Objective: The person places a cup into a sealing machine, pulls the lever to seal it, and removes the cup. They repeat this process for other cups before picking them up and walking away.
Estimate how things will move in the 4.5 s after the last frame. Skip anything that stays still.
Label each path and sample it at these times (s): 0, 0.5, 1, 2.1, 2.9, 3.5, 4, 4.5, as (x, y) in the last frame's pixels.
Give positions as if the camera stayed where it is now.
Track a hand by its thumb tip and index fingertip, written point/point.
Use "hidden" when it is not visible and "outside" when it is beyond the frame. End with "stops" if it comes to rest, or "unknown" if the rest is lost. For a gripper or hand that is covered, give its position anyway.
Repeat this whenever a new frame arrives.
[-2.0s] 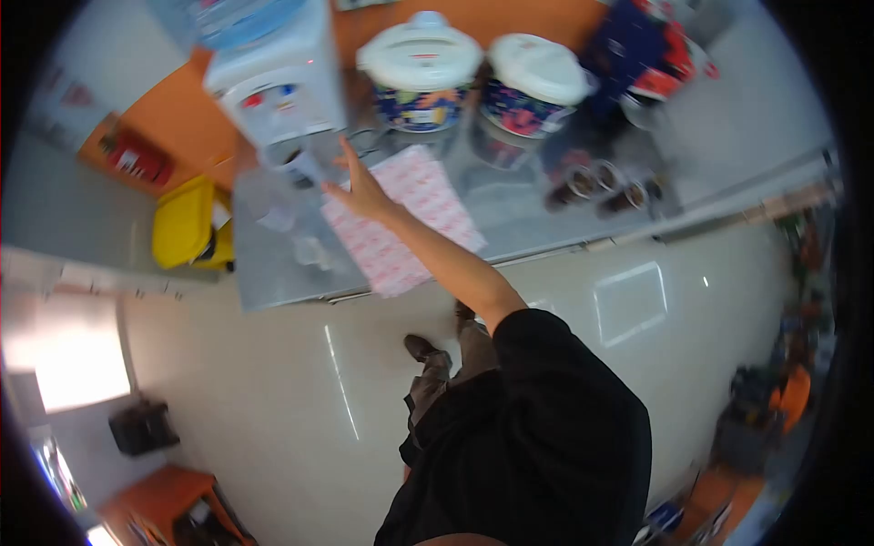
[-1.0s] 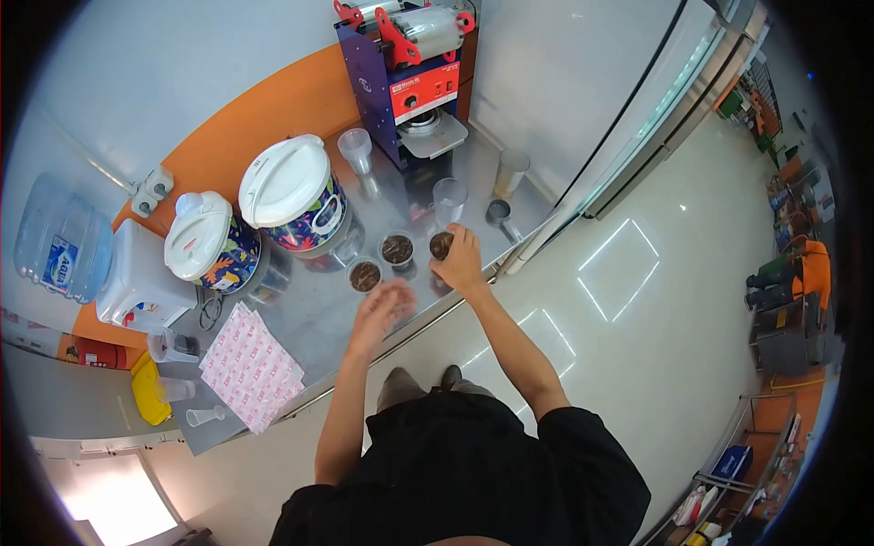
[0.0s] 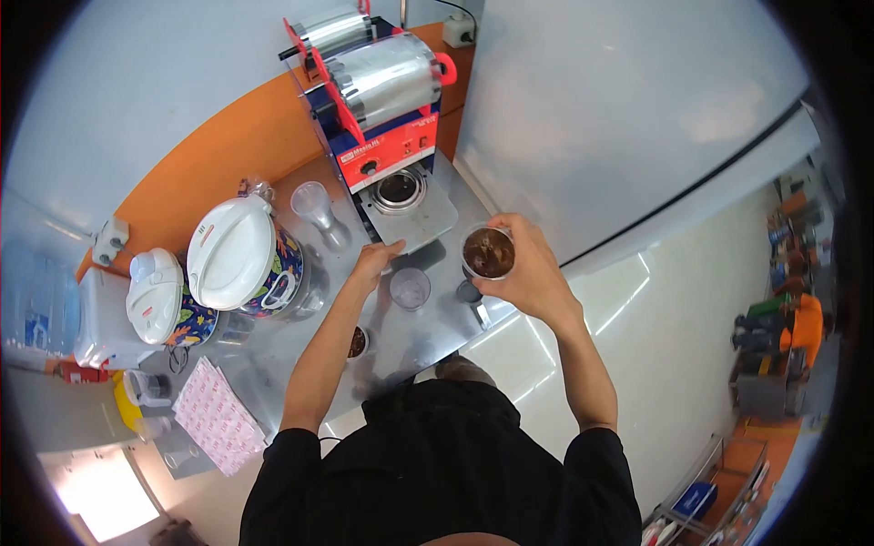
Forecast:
plastic cup of iced dark drink: (488, 254) (419, 182) (408, 174) (400, 198) stops
empty clear plastic cup: (410, 287) (410, 287) (410, 287) (413, 283) (354, 270) (362, 274) stops
tall clear cup with yellow residue: (489, 251) (489, 251) (489, 251) (489, 251) (489, 251) (488, 247) (429, 297) (421, 295)
large sealing film roll with red clamps: (385, 81) (385, 81) (385, 81) (385, 81) (385, 81) (385, 81) (385, 81) (340, 68)
left hand: (404, 241)/(398, 253) (391, 225)/(393, 230) (397, 227)/(396, 237) (431, 297)/(393, 252) (367, 282)/(340, 242) (342, 196)/(303, 157) (322, 5)/outside (336, 10)/(302, 10)
right hand: (485, 282)/(495, 226) (425, 198)/(428, 157) (411, 189)/(416, 157) (401, 210)/(408, 177) (521, 204)/(532, 183) (483, 262)/(505, 225) (440, 312)/(442, 267) (424, 318)/(444, 279)

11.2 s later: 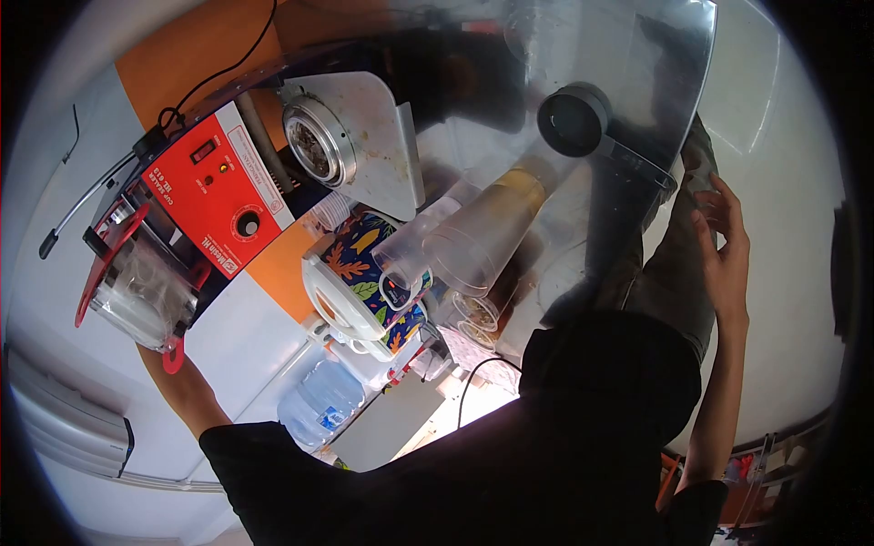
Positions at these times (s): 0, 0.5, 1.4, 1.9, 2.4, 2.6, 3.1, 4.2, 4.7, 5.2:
sliding metal cup tray: (355, 142) (355, 142) (355, 142) (355, 142) (325, 161) (304, 193) (306, 173) (257, 203) stops
metal lever with black grip: (79, 205) (79, 205) (79, 205) (79, 205) (79, 205) (79, 205) (79, 205) hidden (60, 270) (82, 234)
right hand: (700, 214)/(710, 177) (700, 214)/(708, 181) (605, 258)/(599, 203) (363, 189)/(255, 185) (349, 176)/(312, 183) (300, 205)/(259, 204) (349, 171)/(323, 169) unknown

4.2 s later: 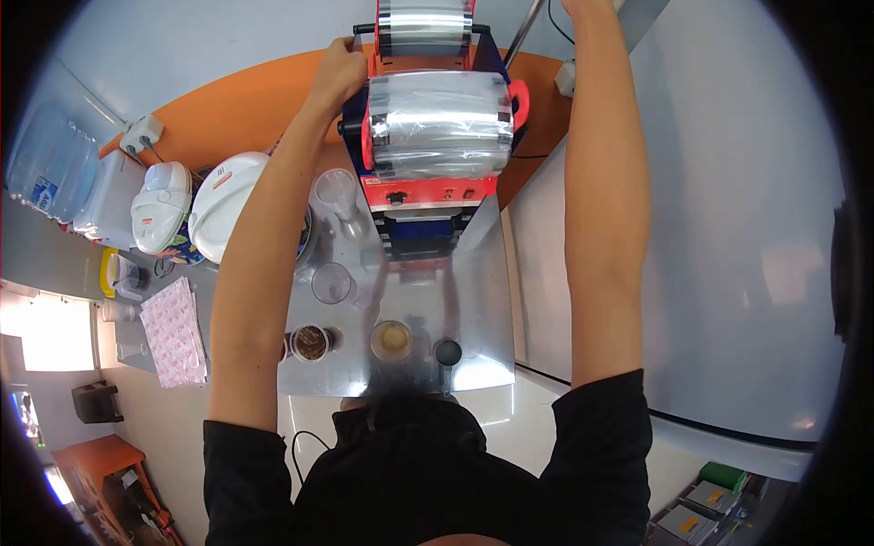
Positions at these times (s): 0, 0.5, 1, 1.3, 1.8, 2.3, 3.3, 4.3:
metal lever with black grip: hidden (560, 153) (544, 213) (543, 204) (538, 204) (537, 199) (552, 166) (518, 45)

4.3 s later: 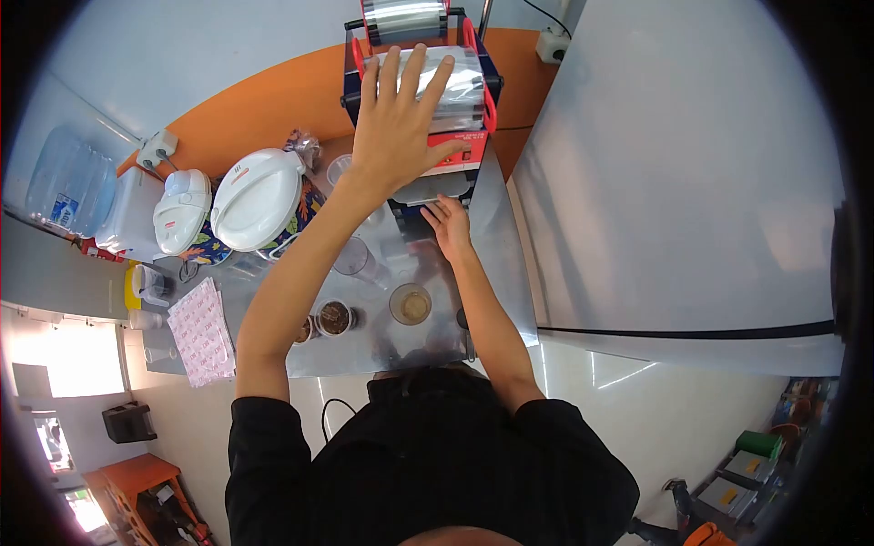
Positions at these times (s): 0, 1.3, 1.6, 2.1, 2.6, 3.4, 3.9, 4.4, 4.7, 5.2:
plastic cup of iced dark drink: hidden (435, 202) (435, 202) (435, 203) (428, 200) (430, 200) (430, 201) (432, 200) (431, 199) (501, 230)
sliding metal cup tray: (434, 190) (437, 234) (438, 233) (431, 235) (431, 235) (427, 236) (434, 242) (427, 241) (427, 242) (436, 230)
left hand: (465, 139)/(452, 60) (439, 7)/outside (417, 30)/outside outside (439, 23)/outside (417, 238)/(399, 226) (414, 245)/(413, 239) (382, 194)/(427, 196) (380, 197)/(421, 199) (402, 226)/(392, 228)
right hand: (441, 198)/(441, 195) (459, 259)/(454, 269) (459, 261)/(453, 272) (439, 218)/(463, 199) (414, 210)/(441, 192) (412, 211)/(438, 184) (413, 210)/(442, 181) (410, 210)/(444, 179) (406, 211)/(443, 177) (514, 224)/(487, 199)

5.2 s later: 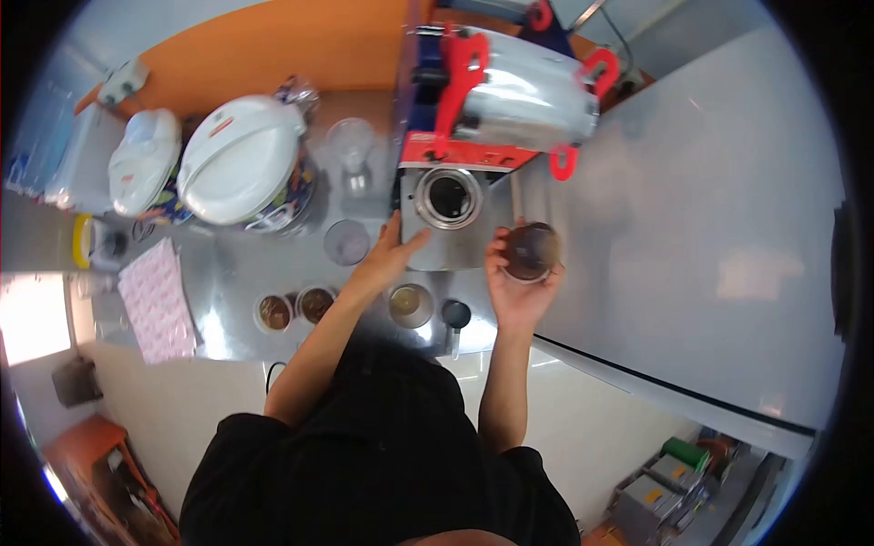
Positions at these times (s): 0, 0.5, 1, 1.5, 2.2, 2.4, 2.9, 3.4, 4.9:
plastic cup of iced dark drink: (529, 251) (348, 246) (234, 269) (239, 268) (239, 268) (239, 268) (239, 268) (239, 268) hidden
plastic cup of iced dark drink: (315, 304) (315, 304) (315, 304) (307, 309) (418, 229) (448, 195) (441, 196) (530, 227) hidden
sliding metal cup tray: (449, 229) (441, 224) (441, 224) (441, 224) (441, 224) (441, 224) (441, 224) (441, 224) (455, 171)
large sealing film roll with red clamps: (527, 91) (527, 91) (527, 91) (527, 91) (527, 91) (527, 91) (527, 91) (527, 91) (498, 71)
left hand: (424, 227)/(401, 218) (235, 300)/(227, 276) (221, 361)/(208, 348) (175, 313)/(181, 295) (284, 294)/(307, 274) (296, 293)/(319, 274) (305, 272)/(323, 253) (428, 96)/(438, 49) (537, 55)/outside
right hand: (557, 260)/(528, 222) (337, 271)/(347, 195) (231, 297)/(214, 258) (309, 329)/(297, 284) (419, 247)/(458, 193) (441, 207)/(477, 172) (422, 218)/(461, 187) (468, 281)/(468, 274) (449, 185)/(448, 176)

